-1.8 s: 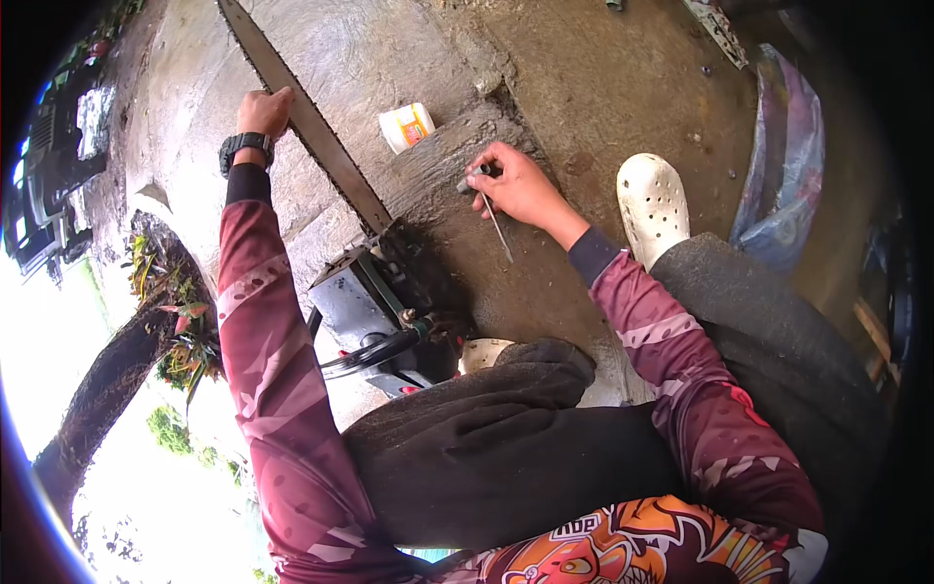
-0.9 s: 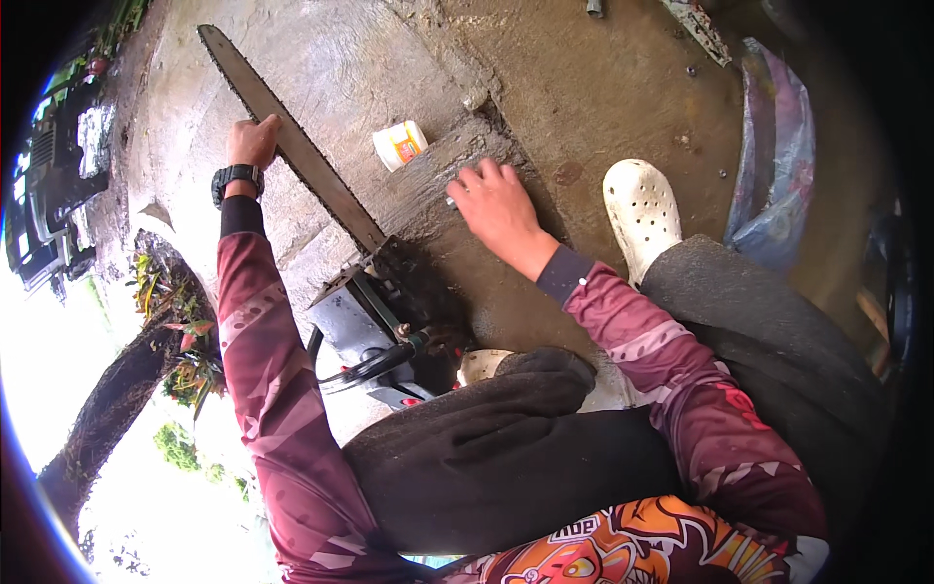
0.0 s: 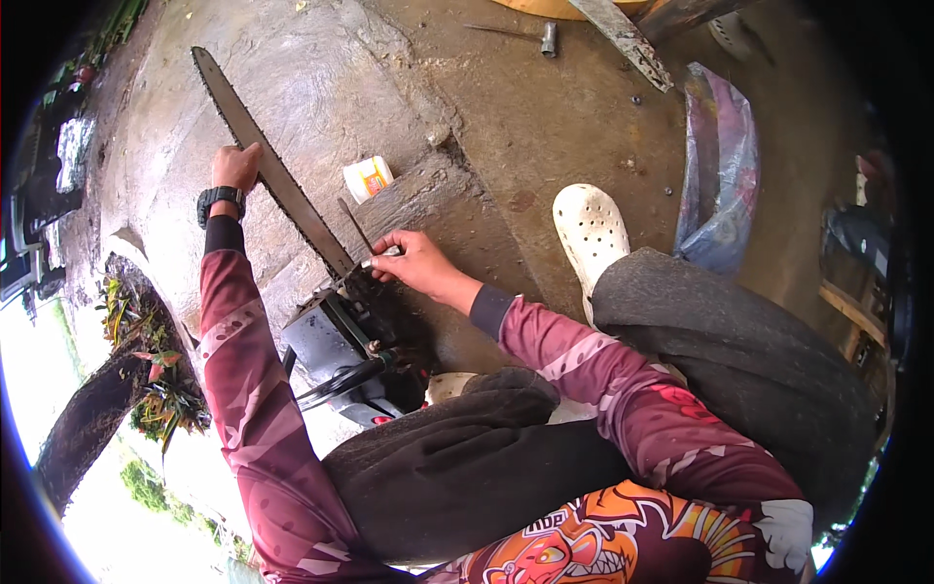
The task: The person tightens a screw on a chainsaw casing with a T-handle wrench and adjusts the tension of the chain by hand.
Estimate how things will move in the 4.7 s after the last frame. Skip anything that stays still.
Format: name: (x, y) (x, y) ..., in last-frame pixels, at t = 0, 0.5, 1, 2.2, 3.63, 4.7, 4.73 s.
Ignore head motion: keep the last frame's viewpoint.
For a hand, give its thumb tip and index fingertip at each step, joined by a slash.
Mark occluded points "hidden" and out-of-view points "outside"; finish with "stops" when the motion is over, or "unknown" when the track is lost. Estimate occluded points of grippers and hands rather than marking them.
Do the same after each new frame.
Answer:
chainsaw with long bar: (346, 308) (320, 320) (346, 275) (354, 269) (366, 295) (347, 308) (343, 309)
metal T-handle wrench: (369, 247) (362, 257) (354, 266) (362, 252) hidden (369, 281) (365, 281)
left hand: (258, 142)/(247, 158) (230, 169)/(232, 156) (256, 151)/(255, 152) (262, 141)/(262, 141) (298, 127)/(293, 128) (267, 138)/(257, 157) (266, 140)/(254, 157)
right hand: (374, 258)/(373, 250) (358, 278)/(341, 270) (364, 273)/(367, 257) (368, 237)/(385, 243) (398, 239)/(408, 244) (384, 268)/(376, 256) (381, 269)/(373, 257)

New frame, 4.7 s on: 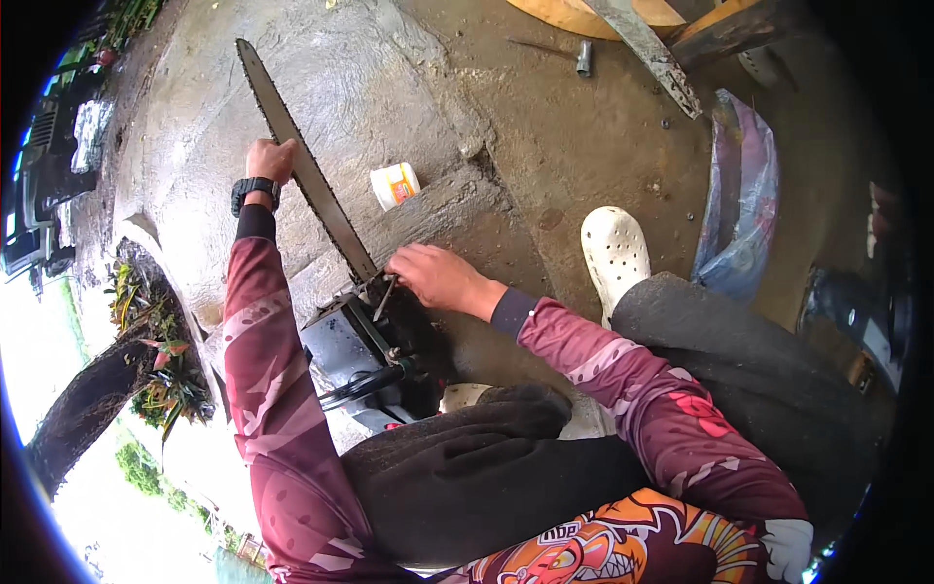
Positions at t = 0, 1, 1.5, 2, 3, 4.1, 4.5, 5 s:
chainsaw with long bar: (362, 314) (364, 297) (342, 321) (356, 320) stops
metal T-handle wrench: (388, 289) (379, 288) (376, 284) (373, 280) (378, 265) (408, 220) (410, 230) (413, 235)
left hand: (293, 139)/(280, 156) (278, 149)/(279, 144) (263, 166)/(263, 157) (275, 151)/(266, 164) (281, 149)/(276, 156) (281, 133)/(270, 169) (287, 129)/(280, 156) (279, 136)/(269, 156)
right hand: (405, 278)/(398, 266) (390, 285)/(390, 273) (376, 295)/(373, 285) (384, 280)/(387, 270) (381, 275)/(391, 264) (417, 238)/(433, 235) (420, 247)/(435, 243) (423, 251)/(438, 247)

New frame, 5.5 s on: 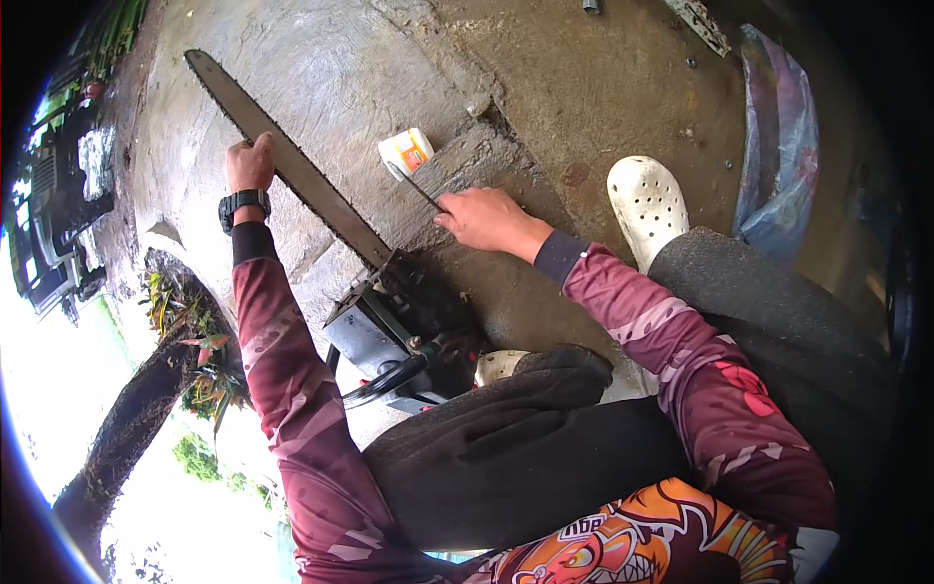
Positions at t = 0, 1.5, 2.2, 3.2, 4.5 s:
metal T-handle wrench: (429, 199) (405, 190) (425, 220) (420, 225) (423, 215)
left hand: (268, 127)/(260, 150) (269, 138)/(268, 164) (298, 140)/(297, 160) (280, 118)/(286, 129) (274, 128)/(264, 139)
right hand: (441, 216)/(456, 210) (413, 208)/(428, 199) (420, 224)/(425, 210) (423, 229)/(427, 214) (430, 221)/(435, 207)

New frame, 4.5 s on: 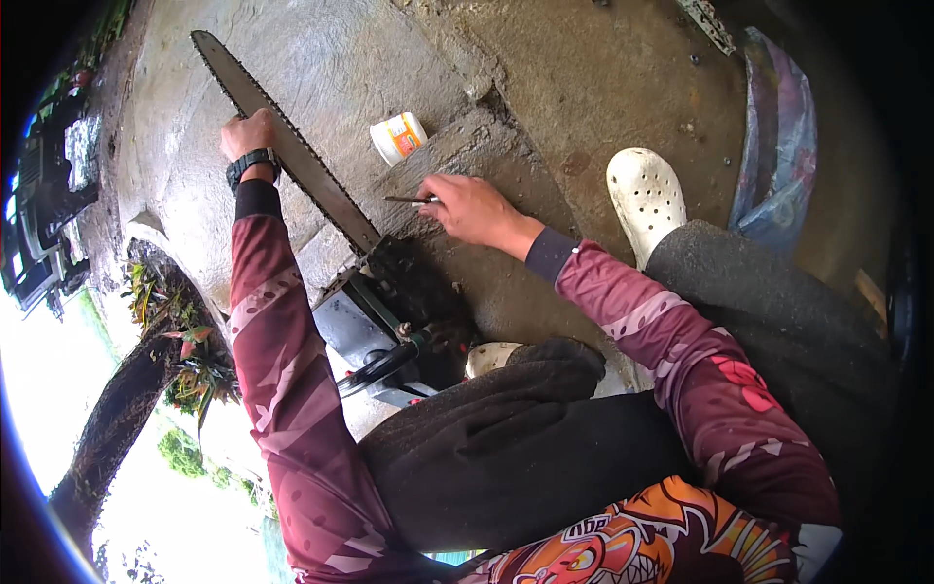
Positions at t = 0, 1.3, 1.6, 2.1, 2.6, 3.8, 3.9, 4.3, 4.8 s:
chainsaw with long bar: (371, 285) (370, 284) (368, 284) (370, 286) (367, 285) (361, 297) (363, 297) (359, 293) (383, 258)
metal T-handle wrench: (417, 200) (415, 207) (420, 210) (421, 206) (419, 201) (396, 276) (397, 276) (383, 269) (402, 253)
left hand: (265, 108)/(254, 120) (256, 114)/(247, 125) (254, 113)/(246, 125) (254, 113)/(247, 125) (251, 114)/(244, 125) (250, 115)/(240, 130) (250, 115)/(240, 128) (248, 118)/(239, 130) (259, 124)/(252, 126)
right hand: (425, 206)/(430, 192) (425, 212)/(431, 198) (429, 214)/(435, 200) (430, 213)/(437, 198) (427, 208)/(433, 193) (404, 243)/(396, 237) (403, 243)/(396, 237) (396, 248)/(389, 237) (398, 250)/(395, 239)

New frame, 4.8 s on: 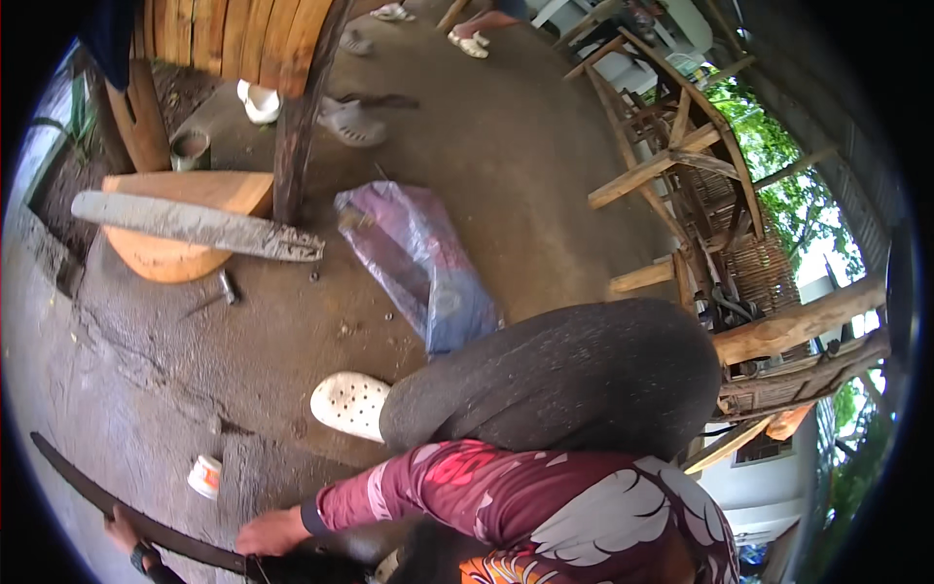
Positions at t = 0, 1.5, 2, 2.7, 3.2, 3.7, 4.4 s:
chainsaw with long bar: (267, 571) (259, 579) outside (264, 579) (279, 565) outside outside
metal T-handle wrench: (257, 562) (244, 572) (237, 577) (224, 570) (231, 564) (238, 559) (213, 528)
left hand: (108, 511)/(104, 512) (105, 514)/(104, 515) (103, 517)/(103, 518) (103, 509)/(101, 511) (107, 482)/(108, 484) (105, 515)/(106, 521) (100, 508)/(101, 518)
right hand: (254, 562)/(245, 556) (252, 564)/(240, 555) (244, 567)/(241, 554) (234, 566)/(240, 551) (235, 530)/(240, 524) (223, 545)/(244, 538) (225, 533)/(238, 526)

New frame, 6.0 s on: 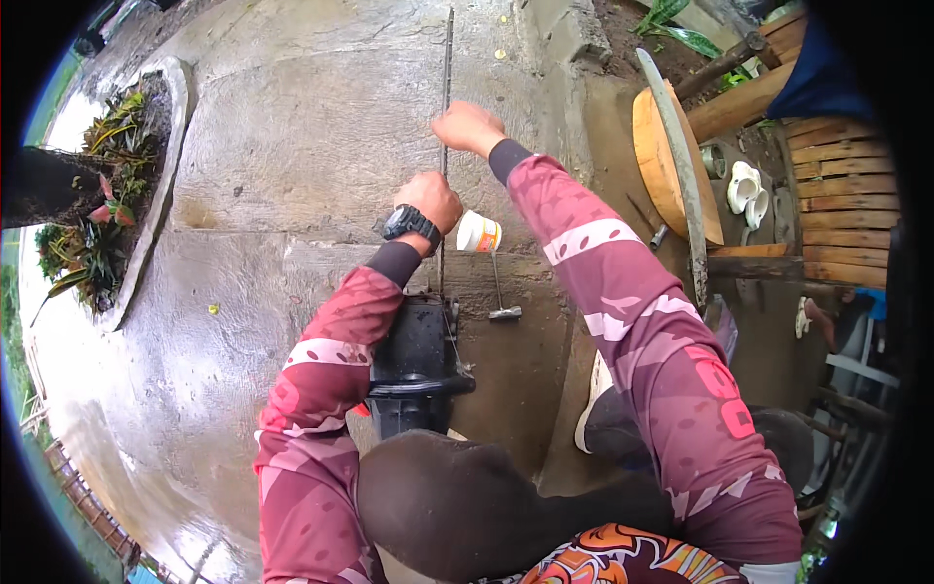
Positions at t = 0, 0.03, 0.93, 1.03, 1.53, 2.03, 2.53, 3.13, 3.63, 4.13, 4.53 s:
chainsaw with long bar: (423, 324) (423, 323) (417, 314) (412, 317) (409, 317) (412, 316) (418, 316) (418, 314) (403, 319) (399, 319) (392, 320)
left hand: (445, 189)/(436, 192) (446, 190)/(436, 194) (457, 180)/(421, 193) (446, 163)/(414, 180) (439, 169)/(415, 179) (438, 172)/(413, 184) (438, 171)/(415, 186) (435, 165)/(415, 179) (435, 119)/(416, 125) (435, 132)/(414, 138) (432, 109)/(410, 116)
right hand: (444, 123)/(450, 120) (444, 123)/(451, 121) (498, 126)/(526, 151) (511, 163)/(531, 185) (484, 310)/(500, 299) (498, 320)/(506, 308) stops

